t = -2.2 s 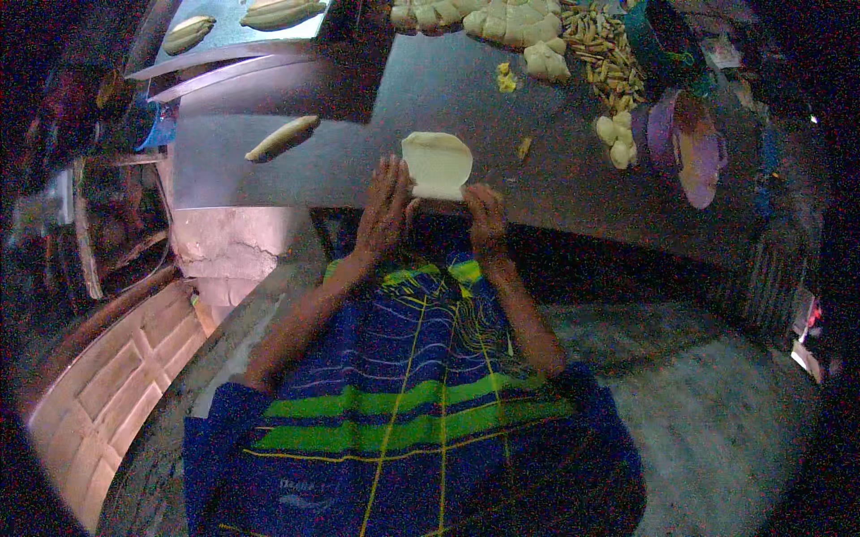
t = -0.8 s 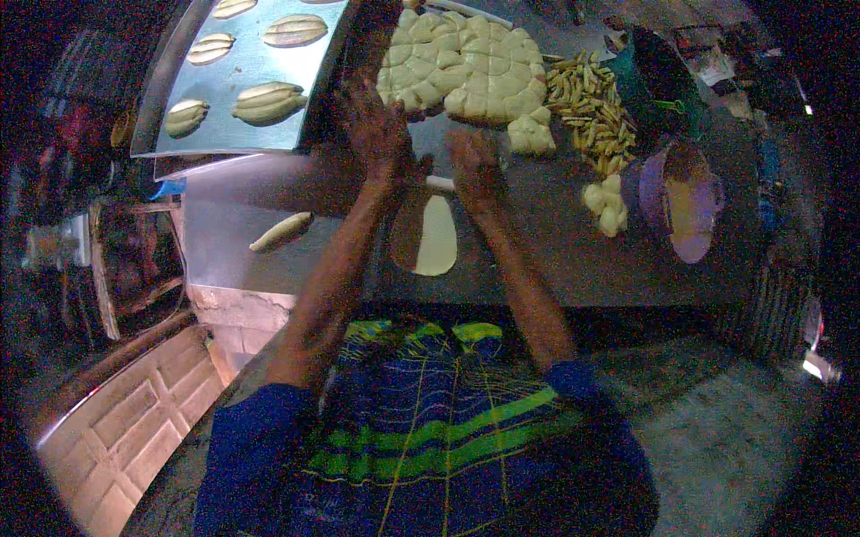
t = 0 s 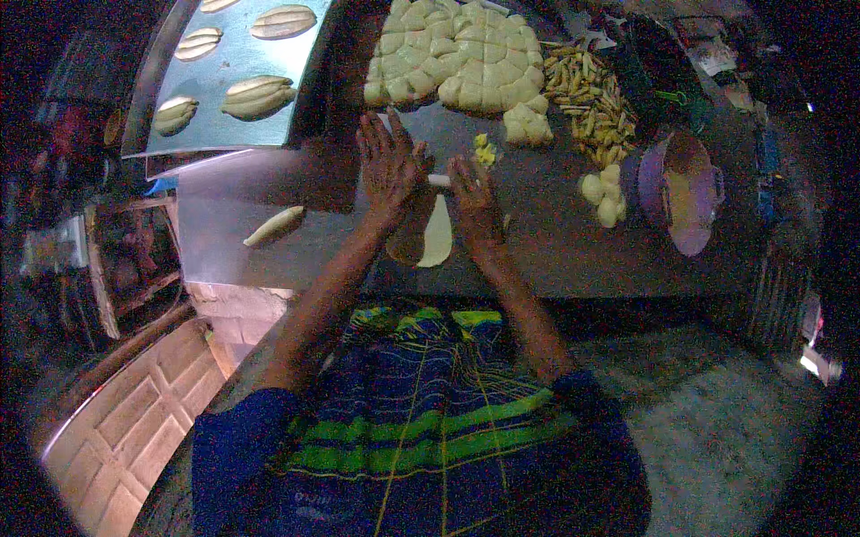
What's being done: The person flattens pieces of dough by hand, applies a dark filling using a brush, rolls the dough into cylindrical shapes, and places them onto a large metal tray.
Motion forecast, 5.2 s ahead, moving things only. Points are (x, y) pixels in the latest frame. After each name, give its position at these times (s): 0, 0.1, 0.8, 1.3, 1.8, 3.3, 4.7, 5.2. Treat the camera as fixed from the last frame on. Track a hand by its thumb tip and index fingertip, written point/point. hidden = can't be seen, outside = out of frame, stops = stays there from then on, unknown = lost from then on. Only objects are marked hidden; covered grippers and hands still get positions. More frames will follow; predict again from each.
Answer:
pale dough piece: (422, 230) (419, 224) (417, 215) (411, 225) (414, 222) (459, 187) stops
white rolling pin: (435, 180) (436, 170) (421, 246) (417, 270) (423, 260) (605, 179) stops
green-handled brush: hidden hidden hidden hidden hidden (656, 85) (637, 135) (467, 254)
left hand: (421, 143)/(389, 111) (424, 126)/(389, 93) (410, 226)/(393, 191) (405, 270)/(387, 234) (409, 247)/(384, 213) (349, 253)/(335, 235) (351, 251)/(337, 231) (374, 209)/(366, 192)
right hand: (460, 191)/(449, 162) (457, 183)/(447, 159) (454, 255)/(441, 235) (460, 278)/(443, 261) (465, 262)/(451, 249) (662, 77)/(660, 60) (624, 147)/(613, 137) (499, 278)/(488, 255)

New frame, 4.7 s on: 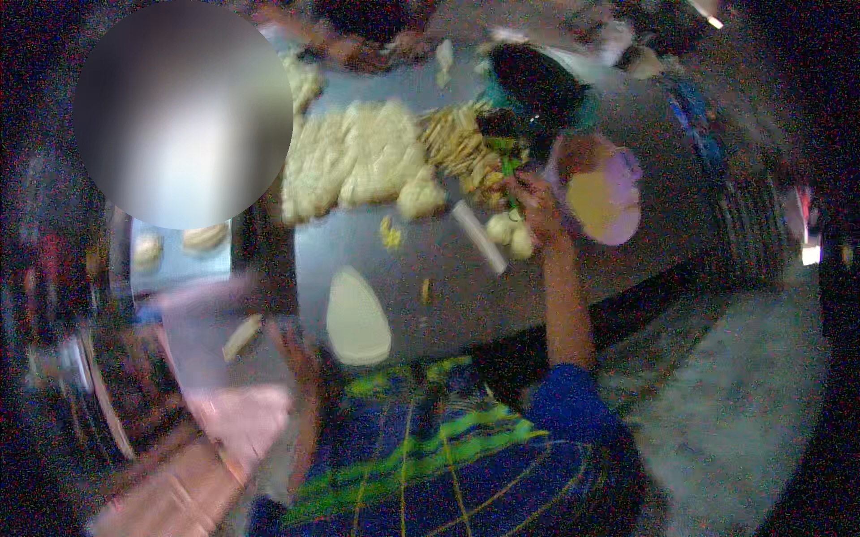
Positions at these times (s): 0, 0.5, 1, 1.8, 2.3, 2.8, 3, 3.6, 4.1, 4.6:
green-handled brush: (508, 164) (396, 317) (422, 292) (466, 243) (613, 64) (573, 76) (555, 81) stops
banana slice: hidden hidden hidden hidden hidden hidden hidden (455, 194) (380, 280) (379, 279)
banana slice: (426, 289) (426, 289) (426, 289) (426, 289) (426, 289) (426, 289) (426, 289) (426, 289) (426, 289) (456, 228)
left hand: (306, 337)/(291, 323) (314, 299)/(305, 286) (327, 280)/(316, 269) (321, 289)/(310, 277) (309, 297)/(297, 285) (297, 305)/(286, 293) (296, 307)/(284, 295) (309, 292)/(297, 279) unknown
right hand: (506, 177)/(496, 172) (436, 328)/(419, 311) (484, 300)/(458, 287) (500, 264)/(498, 257) (616, 62)/(622, 60) (546, 92)/(551, 90) (498, 160)/(506, 156) (457, 197)/(454, 192) (380, 279)/(377, 272) (457, 227)/(462, 214)

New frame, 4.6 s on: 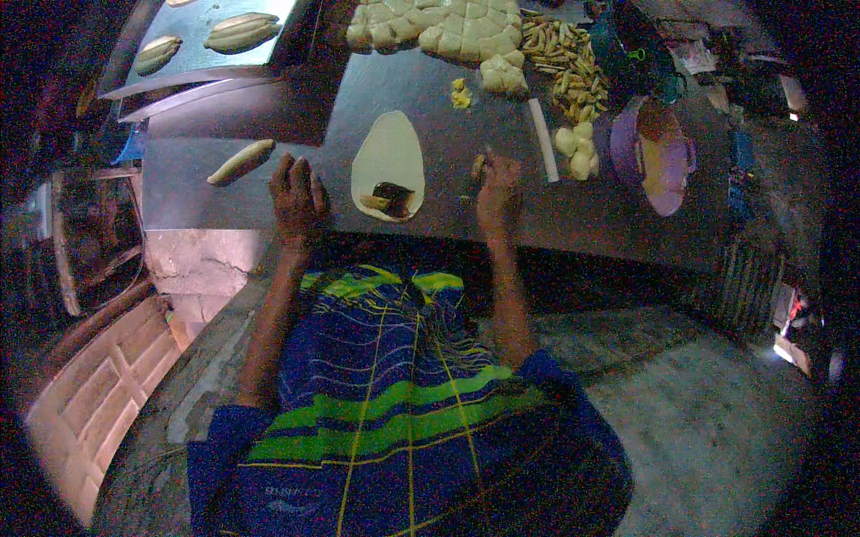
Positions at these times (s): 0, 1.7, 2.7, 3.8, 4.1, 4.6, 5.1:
pale dough piece: (388, 165) (388, 165) (397, 161) (407, 155) (407, 156) (403, 155) (403, 142)
banana slice: (478, 166) (403, 206) (408, 205) hidden hidden hidden hidden
left hand: (313, 176)/(303, 160) (373, 211)/(376, 194) (366, 224)/(375, 211) (349, 213)/(367, 183) (364, 215)/(360, 177) (397, 246)/(373, 192) (406, 217)/(376, 162)
right hand: (480, 166)/(489, 153) (418, 211)/(422, 198) (419, 225)/(413, 216) (435, 212)/(423, 193) (436, 214)/(428, 193) (387, 233)/(416, 191) (394, 202)/(425, 158)

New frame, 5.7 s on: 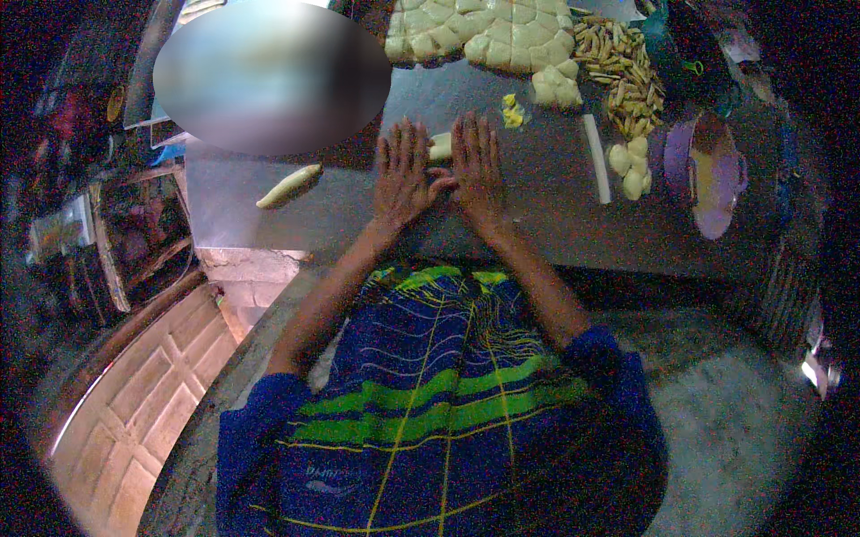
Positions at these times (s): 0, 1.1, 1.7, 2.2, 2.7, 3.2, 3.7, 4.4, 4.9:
pale dough piece: (441, 146) (425, 153) (274, 180) (275, 180) (284, 179) (308, 161) (358, 139) stops
tapered dough roll: (290, 187) (290, 187) (296, 187) (294, 188) (294, 189) (315, 171) (365, 148) stops
pale dough piece: hidden hidden hidden hidden hidden (642, 173) (643, 148) (473, 152) (483, 139)
left hand: (454, 181)/(419, 127) (404, 175)/(399, 154) (276, 194)/(273, 178) (282, 209)/(269, 192) (264, 211)/(259, 206) (301, 181)/(294, 172) (380, 176)/(381, 166) (457, 168)/(461, 140) (477, 171)/(469, 130)
right hand: (442, 165)/(459, 121) (456, 157)/(447, 140) (326, 164)/(314, 157) (330, 168)/(315, 154) (340, 169)/(322, 158) (619, 175)/(630, 168) (630, 156)/(636, 146) (484, 172)/(485, 149) (492, 167)/(497, 132)

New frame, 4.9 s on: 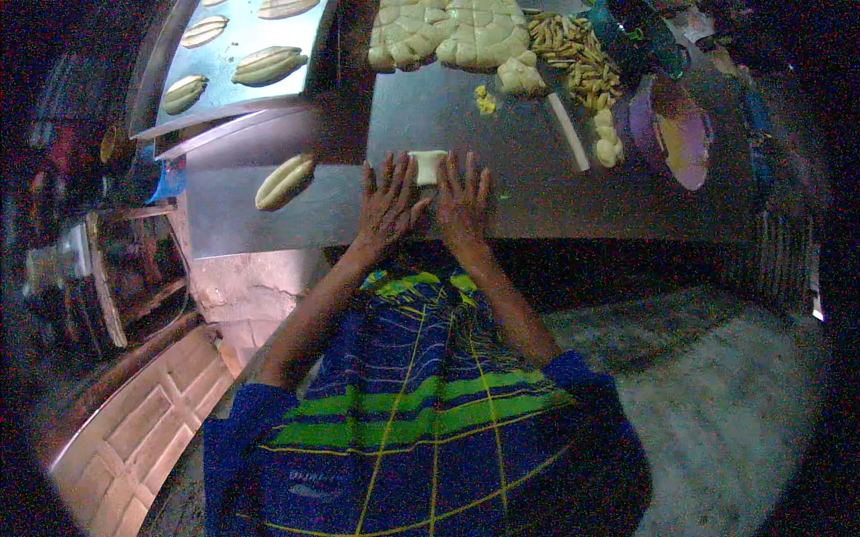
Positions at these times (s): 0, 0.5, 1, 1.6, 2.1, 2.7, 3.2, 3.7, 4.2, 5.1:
pale dough piece: (427, 168) (429, 167) (428, 174) (427, 177) (421, 173) (417, 197) (416, 224) (422, 219) (430, 209) (418, 212)
white rolling pin: (568, 132) (568, 132) (568, 132) (502, 148) (427, 177) (429, 219) (419, 183) (425, 163) (424, 147) (436, 154)
left hand: (426, 201)/(413, 160) (432, 203)/(414, 157) (458, 223)/(439, 173) (461, 241)/(449, 188) (405, 161)/(378, 134) (412, 225)/(387, 195) (414, 151)/(377, 117) (410, 94)/(382, 63) (404, 135)/(390, 117) (429, 115)/(398, 76)
right hand: (441, 195)/(441, 158) (432, 187)/(446, 151) (502, 162)/(526, 137) (526, 167)/(529, 147) (444, 182)/(441, 153) (462, 217)/(455, 189) (424, 160)/(446, 121) (421, 108)/(438, 74) (446, 158)/(440, 139) (450, 164)/(442, 148)

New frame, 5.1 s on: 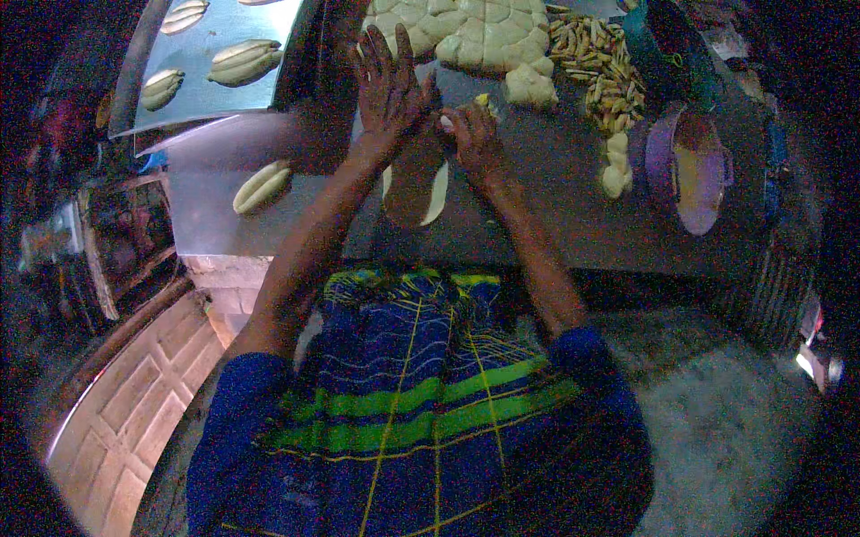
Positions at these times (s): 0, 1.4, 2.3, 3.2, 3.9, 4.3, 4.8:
pale dough piece: (415, 181) (431, 164) (479, 115) stops
white rolling pin: (438, 119) (429, 218) (588, 150) stops
green-handled brush: hidden hidden hidden (666, 48) (681, 61) (658, 65) (661, 87)
left hand: (434, 77)/(402, 32) (398, 230)/(402, 196) (409, 158)/(393, 130) (383, 168)/(364, 146) unknown
right hand: (453, 132)/(445, 114) (464, 225)/(451, 207) (644, 116)/(662, 107) (676, 53)/(676, 48) (675, 74)/(677, 70) (656, 80)/(665, 76) (642, 114)/(665, 96)

